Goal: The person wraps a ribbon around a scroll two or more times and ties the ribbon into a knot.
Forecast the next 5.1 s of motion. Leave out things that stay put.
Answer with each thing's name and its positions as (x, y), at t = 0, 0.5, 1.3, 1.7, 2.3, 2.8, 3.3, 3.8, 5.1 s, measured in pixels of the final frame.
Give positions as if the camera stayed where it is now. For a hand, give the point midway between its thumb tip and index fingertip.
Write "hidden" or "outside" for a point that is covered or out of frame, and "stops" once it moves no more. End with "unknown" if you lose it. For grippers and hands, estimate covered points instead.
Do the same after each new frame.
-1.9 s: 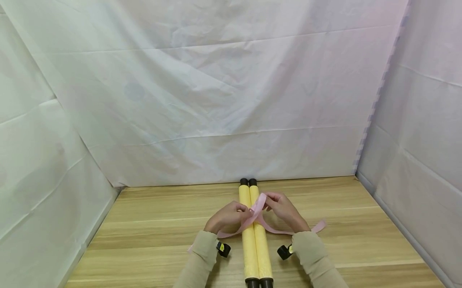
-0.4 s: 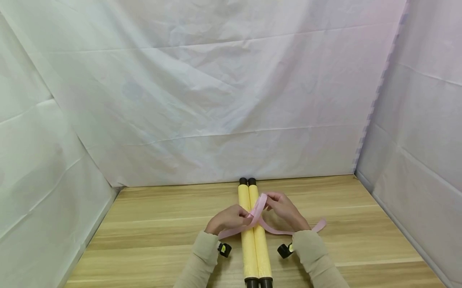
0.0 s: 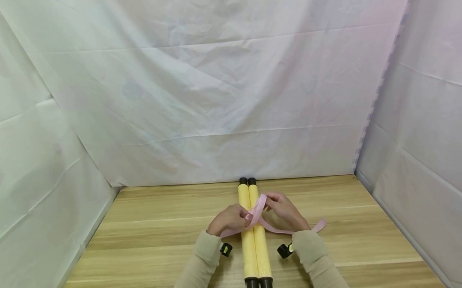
left hand: (247, 226) (245, 225) (246, 213) (242, 210) (232, 205) (225, 204) (221, 194) (218, 191) (224, 206)
right hand: (260, 201) (260, 202) (260, 201) (261, 200) (263, 194) (268, 189) (279, 187) (292, 184) (302, 186)

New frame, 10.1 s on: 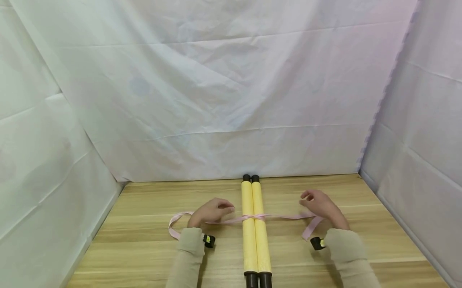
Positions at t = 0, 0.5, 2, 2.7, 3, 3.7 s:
left hand: (233, 210) (239, 219) (244, 209) (249, 210) stops
right hand: (302, 202) (277, 206) (270, 219) (273, 218) (275, 219) (278, 220)

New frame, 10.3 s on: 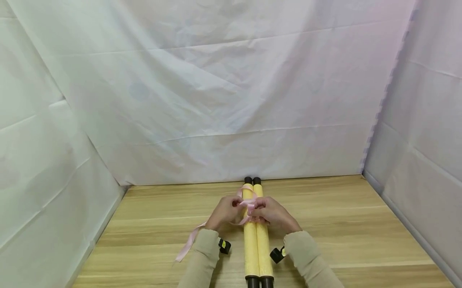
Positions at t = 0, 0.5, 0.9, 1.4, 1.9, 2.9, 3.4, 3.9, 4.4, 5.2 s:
pink satin ribbon: (250, 206) (250, 207) (249, 206) (252, 221) (252, 206) (251, 212) (249, 211) (249, 216) (251, 221) (255, 221)
left hand: (245, 207) (238, 203) (242, 212) (246, 231) (263, 240) (248, 209) (252, 215) (249, 215) (250, 210) (249, 210)
right hand: (250, 215) (249, 214) (251, 212) (250, 210) (250, 210) (250, 212) (247, 212) (251, 220) (259, 233) (274, 230)

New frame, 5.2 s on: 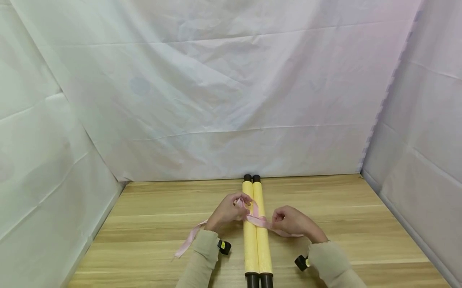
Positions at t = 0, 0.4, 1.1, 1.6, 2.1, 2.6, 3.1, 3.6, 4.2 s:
left hand: (249, 208) (254, 216) (252, 218) (251, 211) stops
right hand: (274, 228) (268, 217) (257, 207) (253, 208) (252, 206) (252, 207) (254, 204) (255, 205) (255, 210)

